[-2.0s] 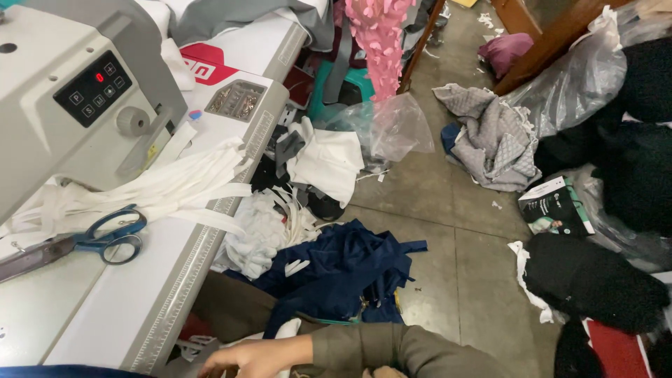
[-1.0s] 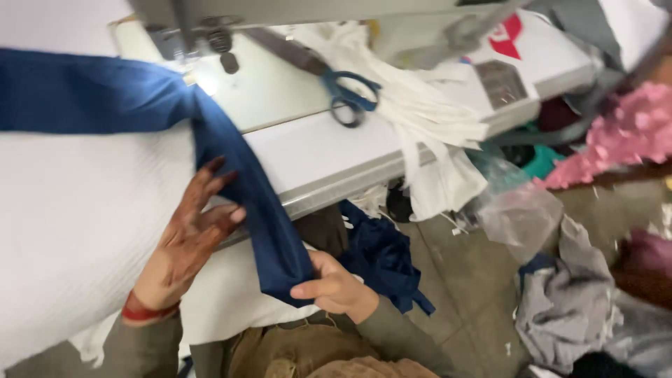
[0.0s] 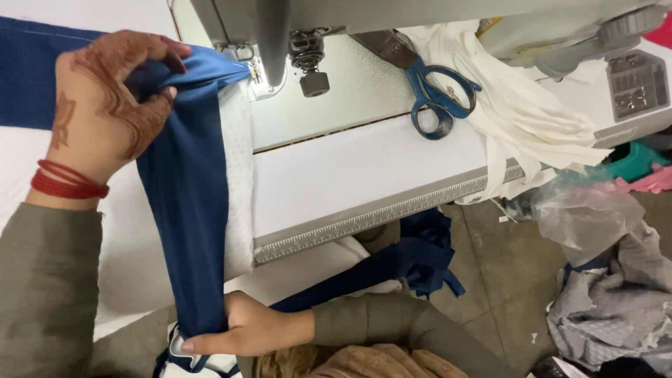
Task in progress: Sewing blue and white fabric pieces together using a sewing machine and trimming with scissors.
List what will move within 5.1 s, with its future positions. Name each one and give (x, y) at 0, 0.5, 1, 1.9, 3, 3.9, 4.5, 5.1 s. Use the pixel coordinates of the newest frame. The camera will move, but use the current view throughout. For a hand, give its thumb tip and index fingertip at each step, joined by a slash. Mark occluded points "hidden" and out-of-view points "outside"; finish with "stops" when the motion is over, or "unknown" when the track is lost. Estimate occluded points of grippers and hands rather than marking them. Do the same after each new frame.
long blue fabric strip: (189, 189) (244, 190) (254, 197) (258, 217) (269, 222) (274, 235) (269, 228) (257, 217)
white quilted fabric panel: (121, 247) (66, 215) (64, 205) (99, 218) (111, 225) (135, 233) (112, 228) (126, 182)
left hand: (173, 88)/(173, 59) (226, 103)/(206, 78) (205, 81)/(191, 39) (237, 124)/(244, 92) (254, 126)/(254, 95) (290, 188)/(265, 130) (284, 181)/(253, 119) (249, 150)/(223, 100)
right hand: (196, 348)/(196, 339) (266, 330)/(258, 306) (286, 353)/(283, 337) (275, 337)/(284, 324) (311, 346)/(311, 330) (309, 353)/(321, 339) (303, 328)/(309, 317) (298, 314)/(302, 304)

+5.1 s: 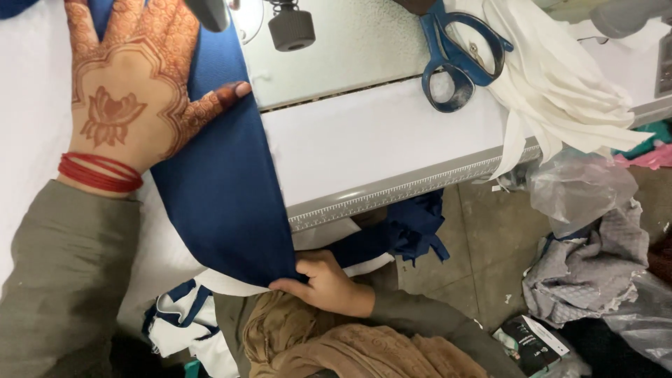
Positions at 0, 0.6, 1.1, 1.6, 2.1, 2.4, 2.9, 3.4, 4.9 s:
long blue fabric strip: (226, 184) (218, 168) (230, 182) (246, 218) (246, 205) (240, 182) (249, 182) (258, 205) (232, 138)
white quilted fabric panel: (32, 136) (69, 29) (59, 141) (70, 182) (72, 145) (73, 118) (76, 114) (65, 127) outside
left hand: (213, 100)/(176, 24) (154, 144)/(96, 87) (187, 156)/(153, 117) (277, 169)/(228, 74) (277, 147)/(224, 58) (247, 107)/(199, 18) (260, 118)/(207, 35) (269, 148)/(229, 74) (210, 39)/outside
right hand: (273, 288)/(277, 276) (283, 336)/(283, 321) (282, 332)/(282, 318) (278, 307)/(279, 291) (277, 292)/(281, 282) (276, 279)/(282, 267) (279, 312)/(290, 288) (304, 270)/(313, 254) (248, 95)/(223, 44)

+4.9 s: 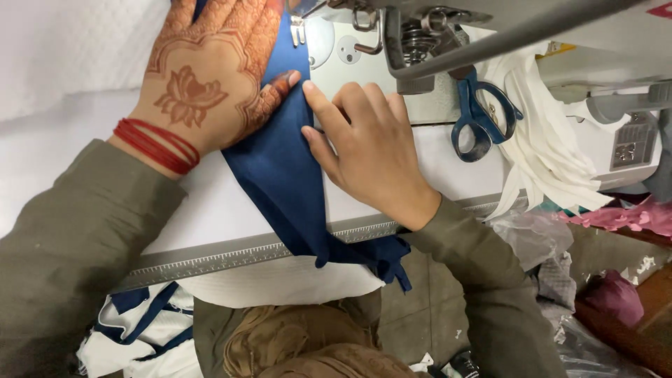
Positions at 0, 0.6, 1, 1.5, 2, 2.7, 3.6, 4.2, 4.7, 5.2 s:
long blue fabric strip: (284, 168) (276, 149) (272, 147) (274, 140) (299, 140) (319, 208) (262, 208) (271, 206) (268, 211) (265, 210)
white quilted fabric panel: (68, 53) (69, 28) (62, 28) (53, 30) (35, 100) (4, 221) (33, 163) (4, 201) (21, 197) (21, 197)
left hand: (286, 76)/outside (272, 54)/(222, 24) (273, 48)/(230, 29) (260, 38)/(227, 10) unknown
right hand: (309, 133)/(305, 87) (301, 111)/(301, 58) (298, 102)/(298, 50) (301, 108)/(305, 62) (341, 267)/(359, 250) (366, 332)/(342, 324) (283, 312)/(280, 290) (288, 288)/(275, 276) (284, 301)/(278, 295) (290, 303)/(290, 296)

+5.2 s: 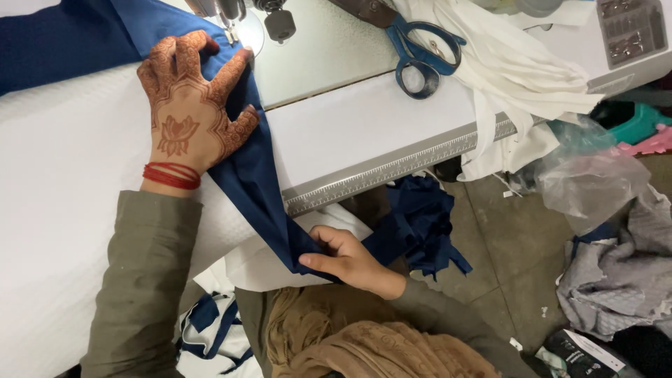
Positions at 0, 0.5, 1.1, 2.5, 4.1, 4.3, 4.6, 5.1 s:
long blue fabric strip: (250, 178) (232, 168) (257, 186) (249, 177) (243, 183) (232, 198) (251, 199) (256, 193)
white quilted fabric panel: (63, 189) (56, 197) (71, 175) (84, 223) (122, 227) (96, 232) (75, 231) (90, 223)
left hand: (250, 115)/(242, 61) (177, 93)/(156, 90) (263, 111)/(240, 58) (202, 116)/(171, 106) outside unknown
right hand: (303, 261)/(306, 259) (286, 279)/(268, 280) (303, 272)/(288, 273) (305, 282)/(296, 286) (278, 266)/(267, 249) (274, 286)/(257, 264) (300, 301)/(279, 278) (294, 301)/(275, 272)

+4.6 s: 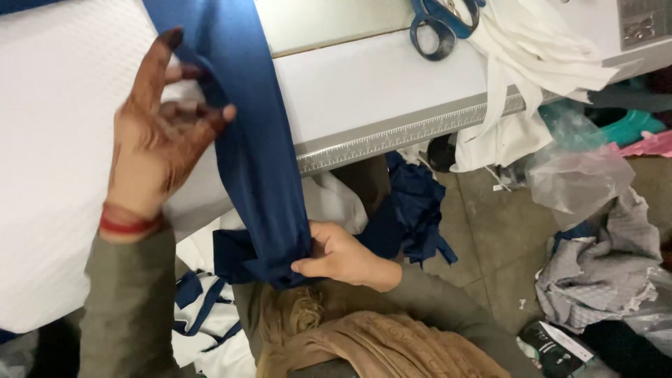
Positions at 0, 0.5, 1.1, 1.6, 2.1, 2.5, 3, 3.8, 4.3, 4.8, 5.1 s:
long blue fabric strip: (257, 152) (262, 148) (241, 140) (255, 176) (254, 171) (249, 171) (248, 166) (227, 135) (240, 143) (255, 161) (246, 149)
white quilted fabric panel: (58, 152) (75, 147) (55, 157) (71, 138) (46, 142) (34, 127) (36, 113) (17, 89) (36, 134) (47, 74) (3, 25)
left hand: (227, 127)/(172, 48) (217, 47)/(186, 30) (180, 58)/outside (259, 74)/(232, 13) (249, 72)/(225, 15) (265, 79)/(237, 18) (268, 81)/(226, 2) (212, 13)/(188, 7) (184, 61)/(150, 24) (275, 92)/(241, 13) (262, 71)/outside
right hand: (294, 270)/(274, 244) (286, 270)/(269, 238) (280, 272)/(268, 240) (300, 298)/(291, 271) (307, 285)/(314, 276) (287, 278)/(283, 260) (283, 248)/(283, 229) (280, 268)/(277, 249) (292, 303)/(281, 273) (292, 283)/(286, 258) (281, 236)/(283, 219)

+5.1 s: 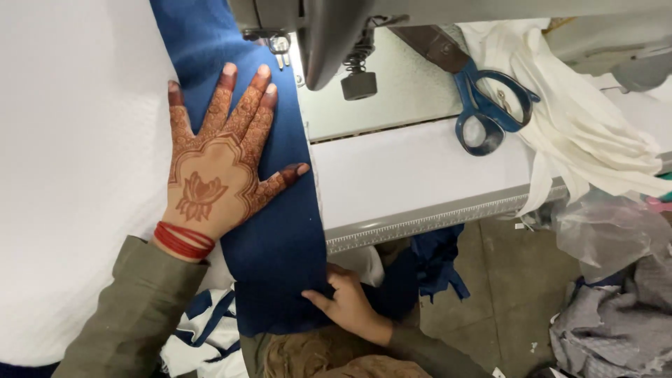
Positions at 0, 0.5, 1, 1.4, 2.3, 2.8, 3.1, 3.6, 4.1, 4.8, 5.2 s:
long blue fabric strip: (278, 220) (266, 185) (258, 191) (268, 201) (271, 217) (254, 184) (266, 179) (301, 233) (287, 218) (270, 182) (281, 156)
white quilted fabric panel: (74, 158) (60, 134) (105, 133) (122, 189) (118, 146) (69, 166) (60, 112) (115, 176) (123, 140) (78, 140) (170, 129)
left hand: (303, 167)/(271, 87) (283, 88)/(231, 11) (218, 215)/(204, 195) (256, 294)/(257, 278) (306, 163)/(279, 87) (285, 101)/(259, 52) (277, 81)/(230, 50) (319, 184)/(294, 122) (314, 176)/(282, 104) (277, 97)/(240, 38) (283, 243)/(225, 166)
right hand: (304, 291)/(306, 272) (305, 273)/(303, 260) (320, 375)/(309, 354) outside/(316, 368) (306, 308)/(320, 304) (305, 288)/(320, 287) (314, 315)/(322, 301) (338, 352)/(340, 331) (324, 315)/(331, 299) (310, 282)/(322, 273) (344, 312)/(332, 301)

